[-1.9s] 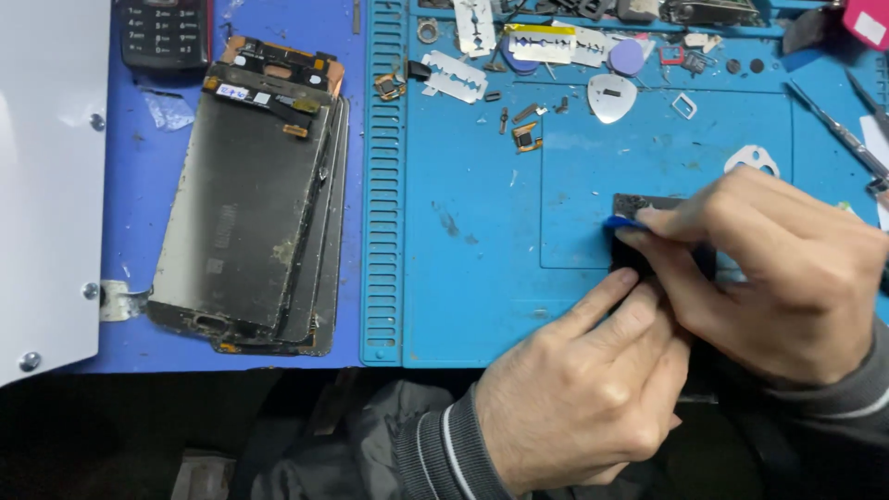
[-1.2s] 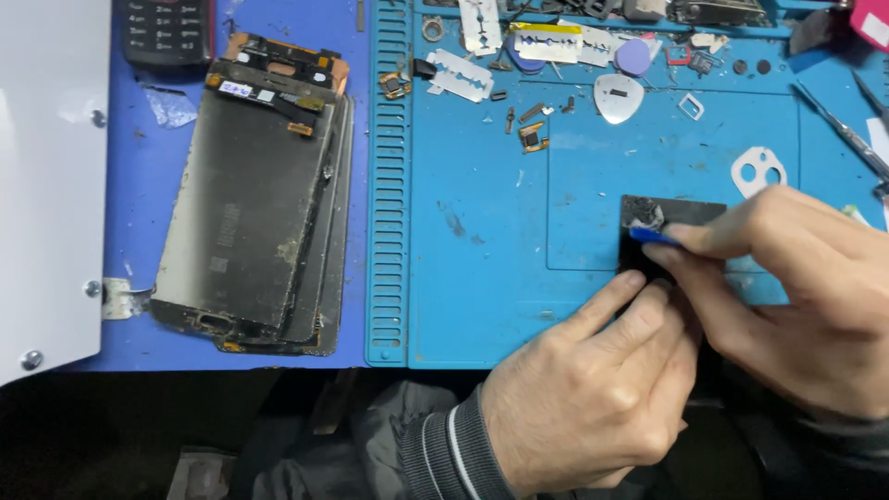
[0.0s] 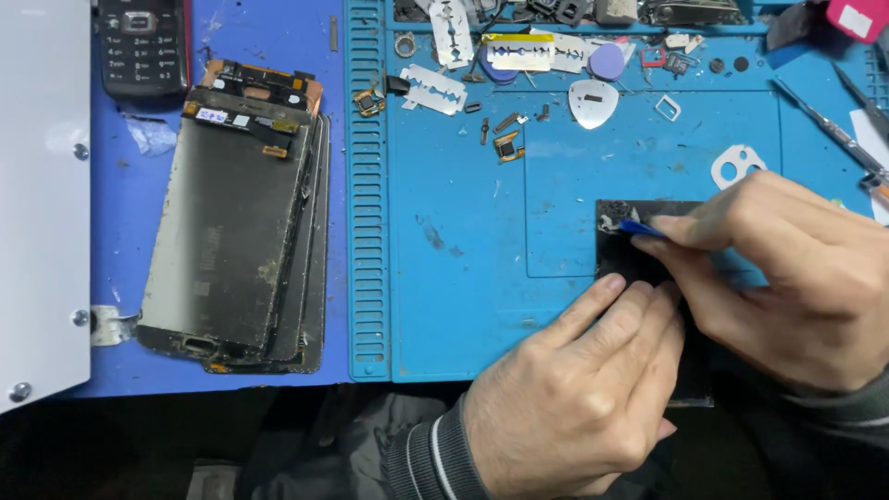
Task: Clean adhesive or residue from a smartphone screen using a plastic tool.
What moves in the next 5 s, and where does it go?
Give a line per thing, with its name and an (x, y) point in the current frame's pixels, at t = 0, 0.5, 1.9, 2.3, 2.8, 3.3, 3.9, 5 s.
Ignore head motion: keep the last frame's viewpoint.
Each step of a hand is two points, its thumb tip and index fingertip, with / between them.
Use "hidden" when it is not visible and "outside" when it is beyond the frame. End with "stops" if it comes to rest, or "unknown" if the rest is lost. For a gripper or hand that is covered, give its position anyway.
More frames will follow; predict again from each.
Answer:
blue plastic pry tool: (645, 231) (645, 240) (637, 236) (644, 234) (640, 227) (641, 225) (657, 239) (667, 241)
left hand: (668, 417)/(679, 313) (666, 419)/(676, 317) (668, 419)/(678, 319) (666, 416)/(676, 313) (673, 438)/(679, 316) (672, 437)/(680, 314) (668, 429)/(675, 314) (663, 406)/(680, 320)
right hand: (669, 251)/(687, 244) (660, 254)/(678, 251) (652, 255)/(668, 249) (670, 252)/(685, 243) (667, 251)/(681, 242) (664, 246)/(683, 239) (677, 259)/(691, 247) (679, 264)/(699, 254)

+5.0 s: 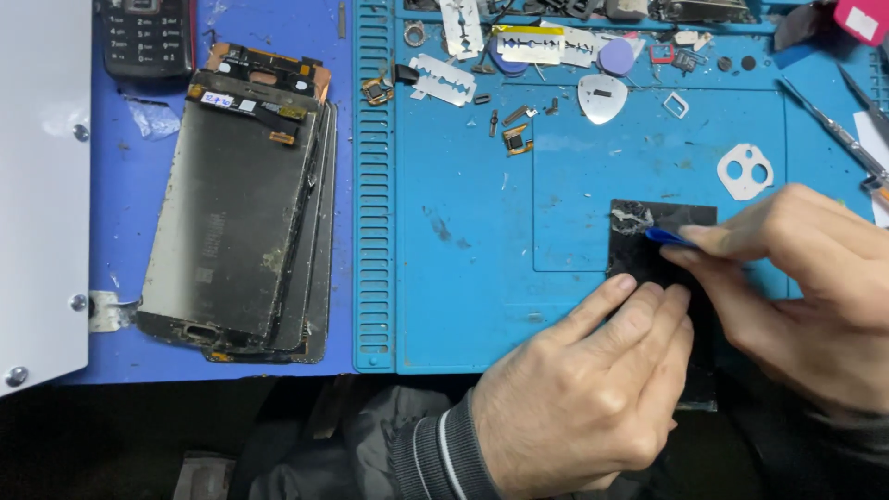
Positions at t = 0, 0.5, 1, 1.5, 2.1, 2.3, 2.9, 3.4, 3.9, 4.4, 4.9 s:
blue plastic pry tool: (672, 239) (675, 226) (683, 246) (689, 239) (690, 233) (725, 222) (661, 230) (684, 243) (672, 244) (661, 239) (649, 237)
black smartphone screen panel: (664, 296) (666, 302) (668, 302) (675, 301) (692, 311) (690, 309) (676, 303) (666, 311) stops
left hand: (667, 401)/(686, 315) (668, 368)/(689, 315) (685, 389)/(696, 322) (665, 379)/(699, 323) (648, 322)/(667, 294) (648, 317)/(664, 289) (632, 335)/(652, 286) (627, 323)/(639, 289) (625, 323)/(642, 293) stops
right hand: (684, 261)/(704, 251) (695, 242)/(719, 230) (702, 266)/(713, 253) (711, 256)/(720, 247) (706, 259)/(729, 241) (729, 243)/(762, 229) (676, 254)/(696, 240) (708, 272)/(700, 251) (698, 274)/(697, 252) (695, 269)/(691, 251) (681, 267)/(686, 253)

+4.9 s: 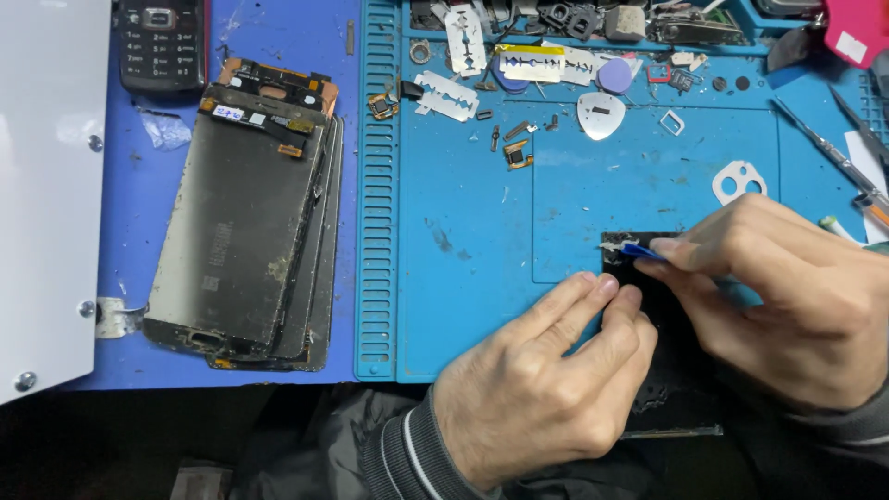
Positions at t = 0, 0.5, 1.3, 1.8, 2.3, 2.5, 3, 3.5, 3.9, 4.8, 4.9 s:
blue plastic pry tool: (645, 253) (658, 255) (657, 264) (668, 278) (662, 267) (641, 261) (637, 265) (644, 263) (654, 267) (658, 277) (630, 276)
left hand: (624, 347)/(639, 311) (629, 352)/(647, 311) (626, 346)/(640, 317) (629, 358)/(637, 330) (629, 358)/(635, 335) (629, 359)/(634, 334) (629, 363)/(630, 338) stops
right hand: (676, 283)/(681, 271) (681, 285)/(687, 266) (684, 290)/(681, 274) (691, 302)/(696, 287) (690, 295)/(694, 282) (682, 291)/(682, 278) (670, 292)/(669, 278) (671, 292)/(671, 277) (680, 296)/(679, 276) (681, 305)/(674, 282) (667, 304)/(668, 288)

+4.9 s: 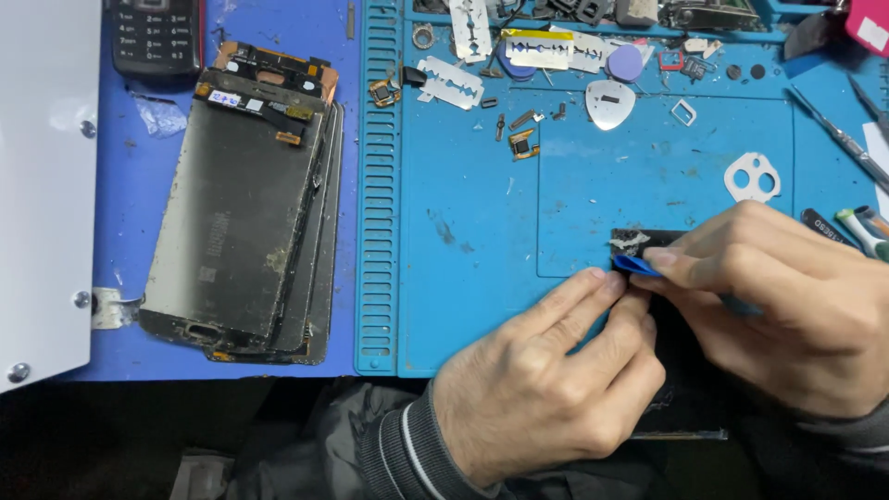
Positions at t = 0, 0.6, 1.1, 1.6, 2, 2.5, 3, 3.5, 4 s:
blue plastic pry tool: (639, 267) (628, 275) (628, 270) (632, 267) (636, 270) (614, 267) (628, 262) (639, 261) (645, 265)
right hand: (677, 296)/(678, 280) (666, 304)/(656, 278) (660, 298)/(668, 286) (656, 295)/(654, 280) (667, 301)/(666, 276) (653, 297)/(644, 271) (659, 288)/(662, 278) (665, 283)/(665, 270) (663, 292)/(674, 275)

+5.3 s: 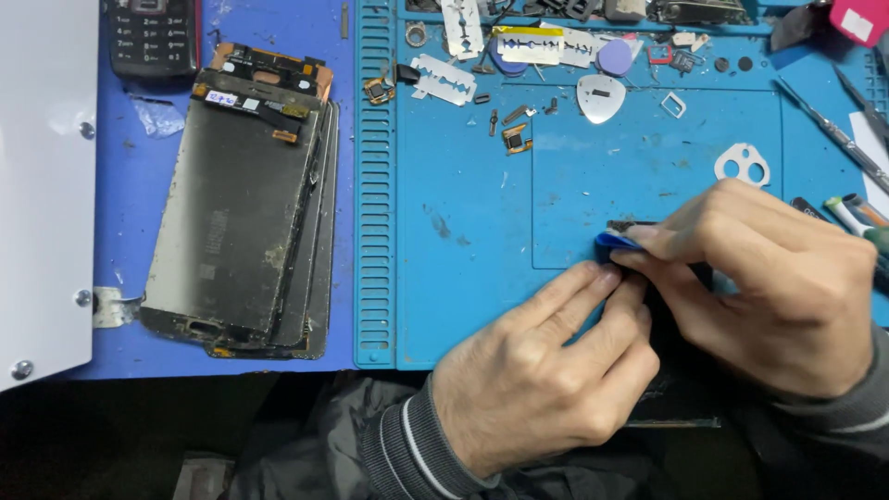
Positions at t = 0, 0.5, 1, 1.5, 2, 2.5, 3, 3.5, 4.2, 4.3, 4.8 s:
blue plastic pry tool: (621, 243) (627, 243) (639, 239) (645, 254) (652, 253) (640, 246) (671, 254) (662, 245) (643, 244) (638, 245) (631, 238)
right hand: (658, 267)/(657, 253) (655, 271)/(670, 260) (663, 262)/(676, 254) (665, 266)/(671, 260) (662, 276)/(677, 266) (673, 270)/(680, 260) (683, 275)/(707, 271) (678, 269)/(701, 264) (663, 268)/(677, 262) (669, 268)/(678, 262) (654, 259)/(670, 258)

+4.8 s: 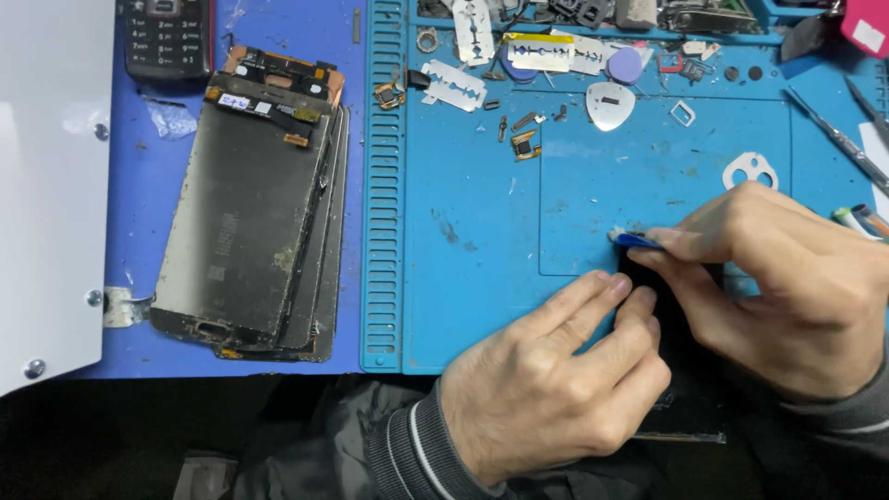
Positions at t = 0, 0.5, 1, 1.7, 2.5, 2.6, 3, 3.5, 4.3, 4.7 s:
blue plastic pry tool: (640, 242) (657, 240) (682, 255) (643, 237) (648, 236) (665, 246) (653, 242) (667, 257) (678, 257) (663, 241)
right hand: (663, 263)/(680, 262) (668, 259)/(693, 258) (679, 273)/(695, 263) (669, 261)/(691, 258) (672, 261)/(696, 264) (684, 273)/(712, 272) (671, 265)/(696, 264) (682, 268)/(706, 264) (697, 278)/(726, 279) (685, 266)/(708, 268)

